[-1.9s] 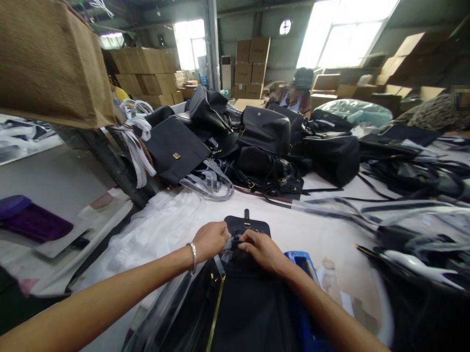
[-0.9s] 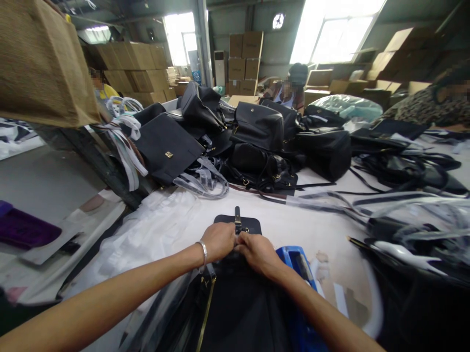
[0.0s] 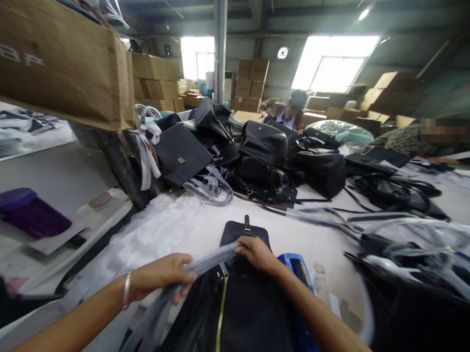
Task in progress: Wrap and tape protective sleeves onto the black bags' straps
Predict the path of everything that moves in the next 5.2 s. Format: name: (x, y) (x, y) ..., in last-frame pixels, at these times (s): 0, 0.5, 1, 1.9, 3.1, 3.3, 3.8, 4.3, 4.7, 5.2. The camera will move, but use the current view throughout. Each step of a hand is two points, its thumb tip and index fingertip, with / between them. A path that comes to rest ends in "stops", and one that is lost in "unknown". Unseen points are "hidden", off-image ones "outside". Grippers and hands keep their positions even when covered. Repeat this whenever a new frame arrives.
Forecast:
black bag with gold zipper: (239, 298) (241, 297) (234, 284) stops
long strap in translucent sleeve: (184, 276) (193, 194) (253, 191) (252, 187) (254, 183) stops
long strap in translucent sleeve: (180, 274) (190, 198) (249, 191) (242, 196) (243, 194) (241, 192) (238, 186) (220, 191) stops
right hand: (238, 250)/(236, 252) (240, 247)/(240, 248) (250, 234)/(250, 238) (251, 235)/(256, 229) (234, 234)/(242, 242) (234, 236)/(242, 239) (226, 234)/(228, 239) (231, 234)/(233, 248) (231, 232)/(231, 238) (234, 230)/(235, 242)

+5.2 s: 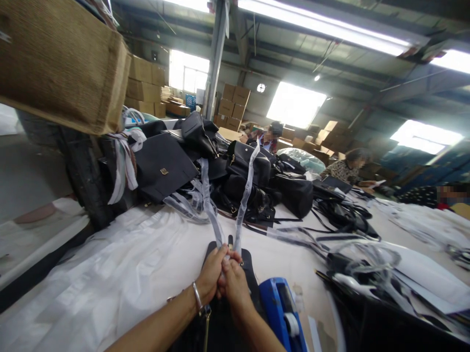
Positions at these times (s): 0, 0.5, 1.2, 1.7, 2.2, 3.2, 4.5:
long strap in translucent sleeve: (211, 212) (212, 214) (212, 214) (212, 216) (219, 213) (214, 224) (214, 225)
left hand: (228, 244)/(234, 255) (217, 231)/(225, 239) (224, 238)/(226, 244) (230, 242)/(235, 249) (232, 238)/(238, 243) (227, 241)/(228, 248) (221, 250)/(225, 257)
right hand: (225, 257)/(223, 269) (227, 258)/(226, 269) (224, 262)/(225, 278) (228, 255)/(226, 268) (223, 292)/(224, 290) (219, 287)/(220, 281) (219, 302)/(220, 299)

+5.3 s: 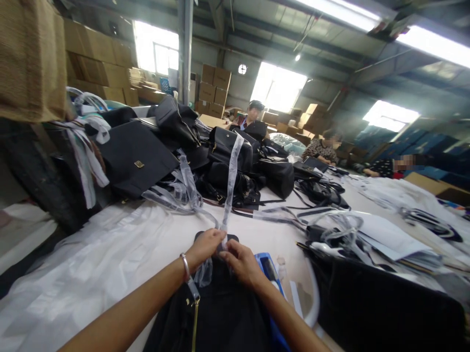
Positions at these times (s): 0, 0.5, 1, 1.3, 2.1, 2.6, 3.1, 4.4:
long strap in translucent sleeve: (229, 198) (252, 204) (230, 197) (230, 199) (230, 201) (230, 199) (234, 202) (232, 209)
left hand: (225, 233)/(224, 241) (236, 230)/(227, 231) (223, 224)/(228, 231) (227, 228)/(230, 232) (233, 241)/(233, 248) (241, 243)/(240, 253) (231, 221)/(236, 231) (240, 228)/(240, 236)
right hand: (225, 253)/(228, 257) (219, 266)/(223, 266) (224, 254)/(224, 262) (223, 262)/(224, 261) (236, 242)/(235, 241) (231, 232)/(226, 240) (229, 254)/(224, 267) unknown

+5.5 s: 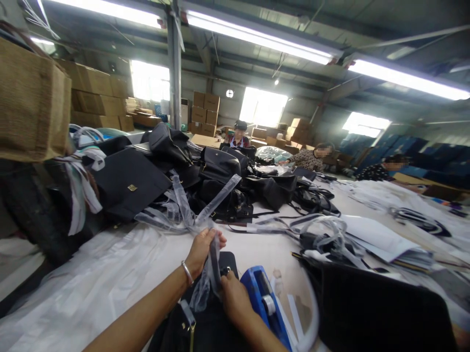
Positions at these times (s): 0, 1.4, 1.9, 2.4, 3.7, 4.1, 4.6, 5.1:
long strap in translucent sleeve: (202, 220) (216, 222) stops
white protective wrapping sheet: hidden hidden hidden hidden outside (127, 343) outside outside
short black buckle strap: (187, 313) (187, 313) (187, 313) (187, 313) (185, 317) (189, 306) (191, 321) (192, 328)

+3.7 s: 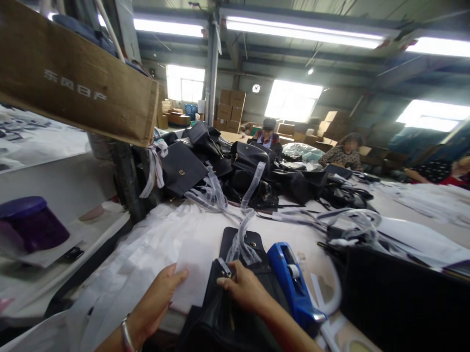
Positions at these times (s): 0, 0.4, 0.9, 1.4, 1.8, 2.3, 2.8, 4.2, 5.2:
white protective wrapping sheet: (192, 274) (202, 258) (234, 264) (234, 267) (236, 269) (239, 267) (239, 264) (253, 263) (263, 266)
short black buckle strap: (224, 268) (229, 259) (233, 265) (234, 269) (236, 271) (236, 261) (238, 260) hidden hidden
left hand: (194, 270)/(198, 267) (203, 261)/(208, 254) (235, 266)/(242, 260) (235, 275)/(242, 269) (238, 275)/(246, 272) (241, 263)/(248, 265) (250, 265)/(253, 277) (265, 264)/(259, 265) (259, 275)/(270, 276)
right hand: (221, 282)/(228, 271) (226, 261)/(227, 247) (244, 243)/(242, 237) (244, 246)/(241, 241) (247, 247)/(243, 252) (265, 251)/(251, 244) (248, 260)/(248, 259) (264, 248)/(261, 257) (274, 260)/(270, 258)

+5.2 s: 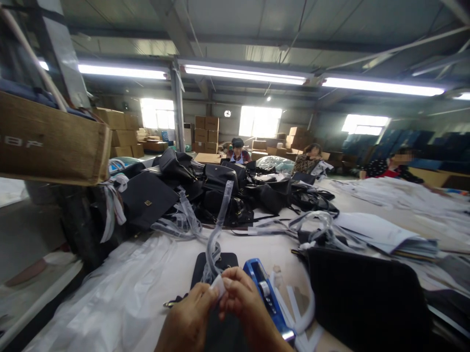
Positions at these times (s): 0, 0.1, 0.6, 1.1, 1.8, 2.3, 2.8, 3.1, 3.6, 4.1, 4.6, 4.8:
white protective wrapping sheet: (215, 292) (214, 295) (211, 307) (207, 300) (206, 299) (204, 299) (205, 293) (204, 292) (204, 295) (203, 298) (200, 296) (193, 303)
piece of clear tape: hidden hidden hidden (279, 311) (292, 348) (254, 311) (213, 291) (212, 290) (209, 290) (211, 292) (207, 287) (204, 287)
left hand: (210, 304)/(223, 302) (213, 310)/(226, 300) (222, 302)/(215, 303) (218, 291)/(211, 293) (216, 287)/(211, 292) (214, 286)/(209, 295) (212, 291)/(210, 296) (210, 287)/(208, 294) (211, 287)/(207, 295) (211, 295)/(209, 301) (206, 279)/(205, 295) (203, 277)/(204, 290)
right hand: (225, 284)/(224, 282) (223, 283)/(225, 283) (226, 298)/(221, 286) (284, 317)/(287, 331) (294, 350)/outside (247, 317)/(245, 324) (221, 295)/(220, 296) (220, 294)/(220, 292) (215, 299)/(214, 291) (210, 294)/(219, 287) (213, 299)/(213, 285) (213, 293)/(205, 284)

